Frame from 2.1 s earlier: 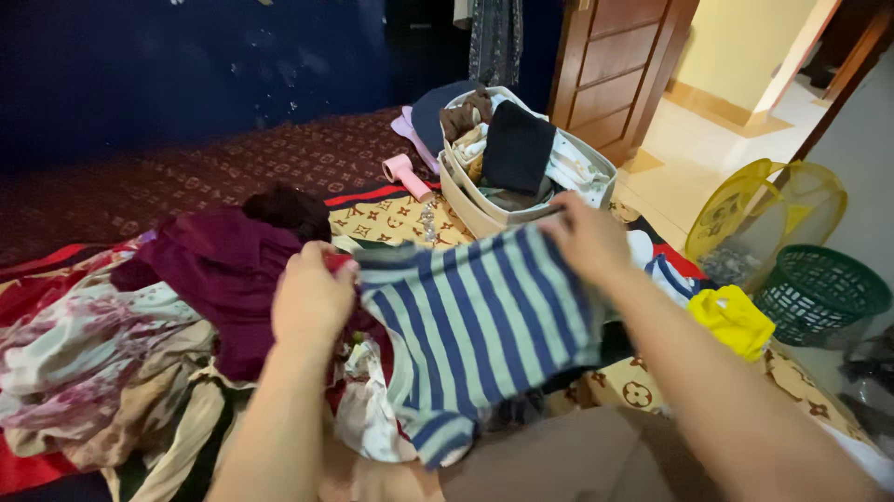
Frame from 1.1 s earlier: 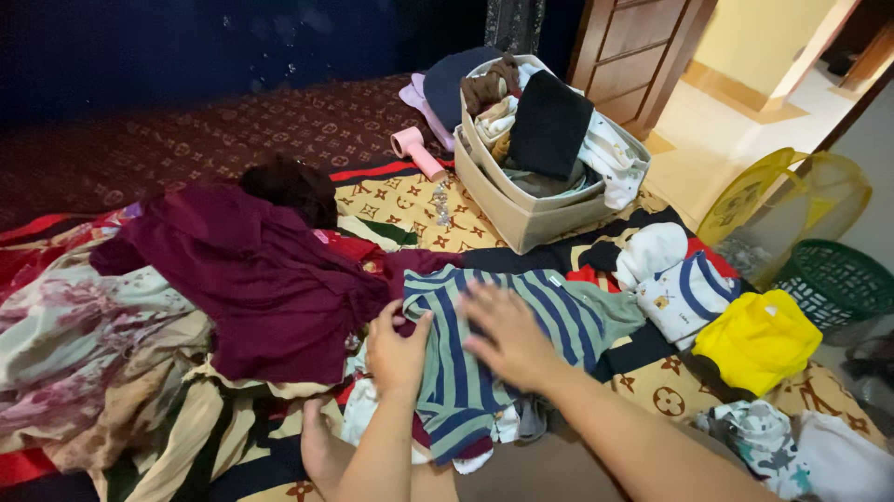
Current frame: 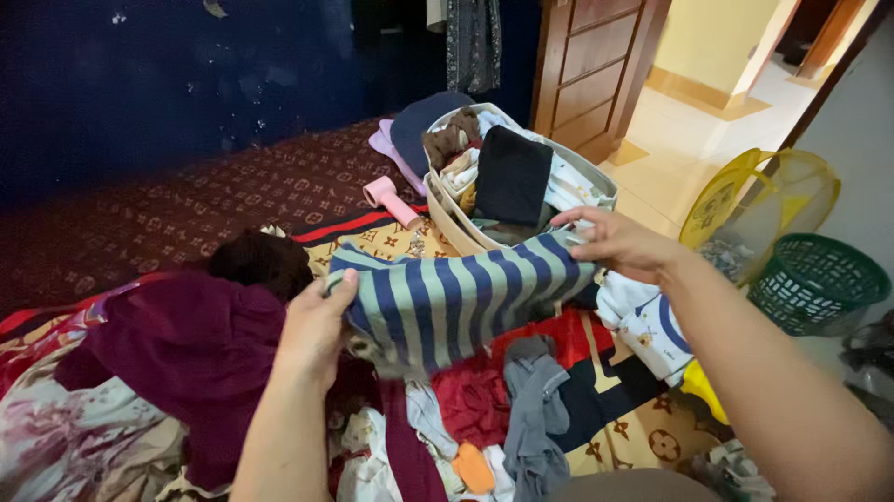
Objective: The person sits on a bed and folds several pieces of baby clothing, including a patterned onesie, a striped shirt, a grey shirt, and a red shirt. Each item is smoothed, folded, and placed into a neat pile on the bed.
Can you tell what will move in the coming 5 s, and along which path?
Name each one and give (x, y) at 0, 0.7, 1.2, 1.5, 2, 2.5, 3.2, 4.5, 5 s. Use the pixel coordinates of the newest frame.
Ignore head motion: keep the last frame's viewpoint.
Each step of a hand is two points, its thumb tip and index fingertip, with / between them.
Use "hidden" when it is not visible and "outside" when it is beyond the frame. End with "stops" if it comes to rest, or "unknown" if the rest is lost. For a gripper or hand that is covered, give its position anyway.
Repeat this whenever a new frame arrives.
green and navy striped baby onesie: (458, 300) (470, 362) (474, 364) (477, 356) (462, 365) (482, 371) (484, 371) (480, 447) (500, 476)
left hand: (350, 283)/(361, 286) (386, 376)/(372, 380) (409, 375)/(392, 357) (458, 347)/(450, 309) (389, 347)/(396, 317) (393, 418)/(401, 403) (432, 405)/(427, 359) (454, 462)/(493, 403) (472, 484)/(493, 394)
right hand: (572, 258)/(553, 226) (547, 336)/(568, 337) (559, 306)/(574, 301) (530, 314)/(532, 308) (517, 328)/(503, 313) (558, 336)/(552, 325) (500, 387)/(493, 335) (550, 396)/(511, 361) (569, 439)/(516, 404)

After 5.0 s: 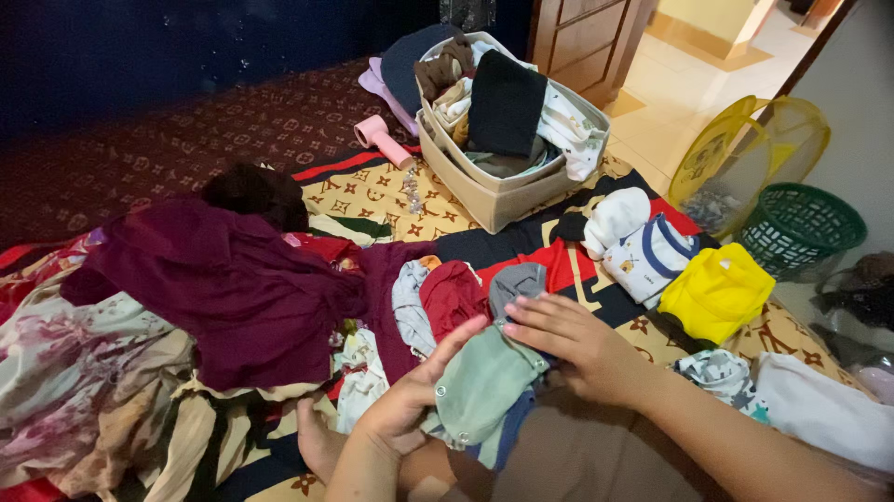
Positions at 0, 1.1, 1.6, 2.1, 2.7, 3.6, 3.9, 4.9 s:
green and navy striped baby onesie: (489, 390) (562, 472) (731, 468) outside (789, 389) (766, 368) (741, 355) (743, 396)
left hand: (463, 395)/(483, 323) (549, 462)/(539, 395) outside/(615, 407) (812, 442)/(743, 364) (718, 404)/(702, 370) (740, 430)/(722, 413) (715, 412)/(699, 396) (455, 397)/(459, 376)
right hand: (552, 360)/(504, 326) (585, 498)/(564, 475) (669, 439)/(660, 426) (844, 378)/(793, 376) (736, 348)/(740, 356) (714, 392)/(698, 362) (688, 390)/(665, 359) (764, 347)/(750, 315)

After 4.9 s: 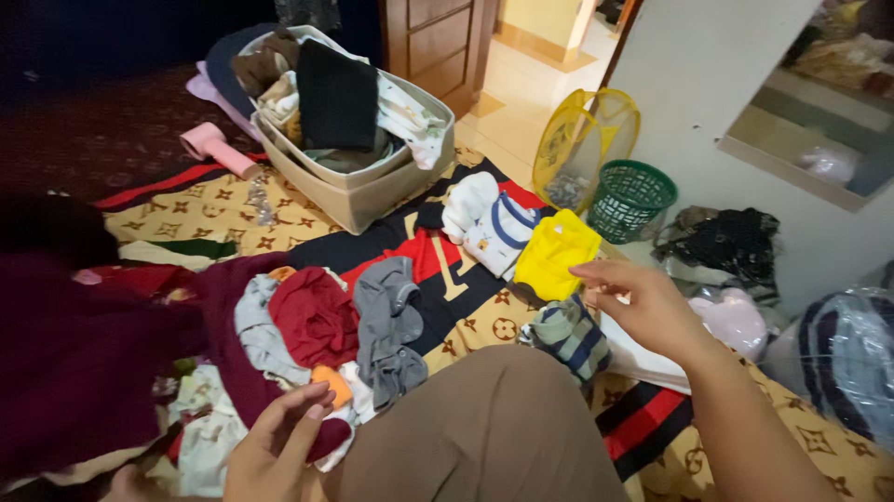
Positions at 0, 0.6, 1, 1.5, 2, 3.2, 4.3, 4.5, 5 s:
grey baby onesie with snaps: (387, 328) (406, 342) (354, 365) (341, 344) (299, 374) (255, 400) (309, 362) (306, 354) (347, 409)
left hand: (316, 412)/(323, 389) (263, 387)/(285, 374) (354, 407)/(316, 360) (213, 384)/(275, 346) (273, 397)/(257, 355) (198, 445)/(178, 423) (190, 461)/(178, 440) (206, 439)/(203, 424) outside
right hand: (587, 300)/(575, 273) (428, 308)/(398, 298) (361, 343)/(337, 322) (355, 323)/(353, 299) (342, 347)/(324, 333) (403, 274)/(419, 273) (404, 265)/(385, 266) (414, 238)/(395, 221) (471, 289)/(461, 294)

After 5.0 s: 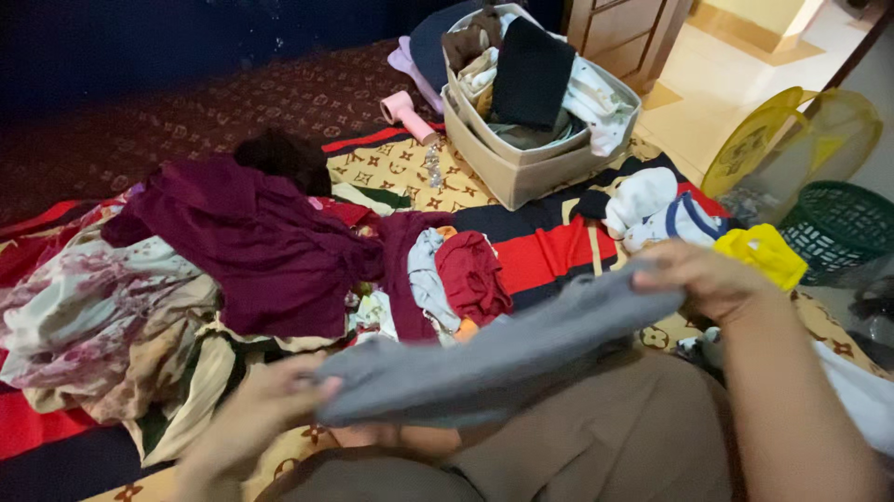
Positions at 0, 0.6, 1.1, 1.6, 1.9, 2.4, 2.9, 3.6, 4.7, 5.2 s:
grey baby onesie with snaps: (489, 356) (549, 97) (446, 290) (442, 299) (434, 282) (434, 294) (438, 268) (541, 313) (470, 313) (463, 295)
left hand: (330, 379)/(337, 383) (313, 58)/(294, 31) (411, 370)/(432, 326) (397, 340)/(398, 349) (406, 339)/(339, 311) (395, 369)/(373, 360) (417, 338)/(403, 322) (307, 247)/(294, 221) (410, 435)/(417, 416) (489, 325)/(484, 284)
right hand: (629, 277)/(614, 280) outside (563, 349)/(540, 321) (540, 304)/(527, 292) (499, 262)/(511, 258) (514, 281)/(515, 269) (529, 275)/(521, 264) (701, 129)/(682, 105) (591, 347)/(575, 348) (517, 304)/(513, 261)

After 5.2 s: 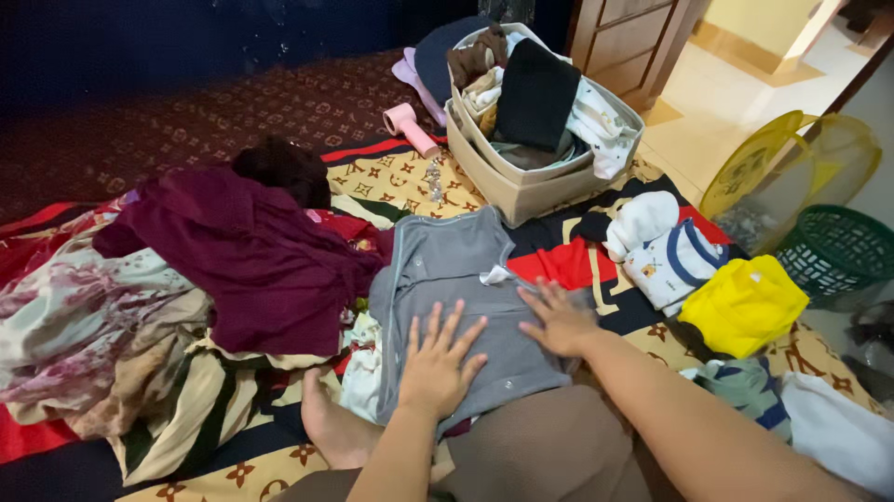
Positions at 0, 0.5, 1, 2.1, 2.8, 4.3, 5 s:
grey baby onesie with snaps: (461, 318) (472, 316) (467, 315) (477, 334) (476, 358) (470, 361) (471, 345)
left hand: (488, 352)/(484, 308) (524, 398)/(513, 336) (523, 386)/(510, 326) (422, 237)/(413, 235) (425, 367)/(426, 352) (394, 296)/(373, 296) (392, 264)/(375, 254)
right hand: (517, 327)/(512, 283) (583, 310)/(589, 305) (581, 331)/(582, 333) (489, 230)/(478, 219) (577, 345)/(567, 329) (505, 306)/(517, 298) (494, 279)/(494, 262)

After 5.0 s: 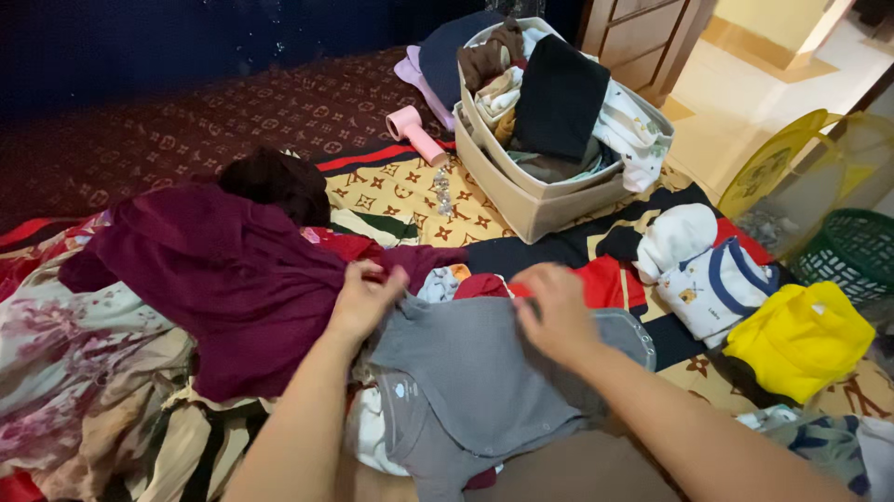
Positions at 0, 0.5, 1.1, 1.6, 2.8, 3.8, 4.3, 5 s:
grey baby onesie with snaps: (492, 376) (480, 386) (479, 386) (480, 385) (484, 376) (488, 350) (475, 345) (481, 346)
left hand: (402, 283)/(382, 271) (391, 301)/(376, 280) (380, 301)/(374, 288) (385, 298)/(371, 287) outside/(436, 450) (402, 317)/(375, 304) (521, 414)/(519, 360) (401, 303)/(425, 262)
right hand: (518, 304)/(519, 285) (423, 287)/(412, 288) (437, 317)/(434, 298) (434, 295)/(438, 260) (576, 435)/(551, 393) (554, 340)/(575, 344) (521, 388)/(516, 327) (533, 314)/(523, 287)

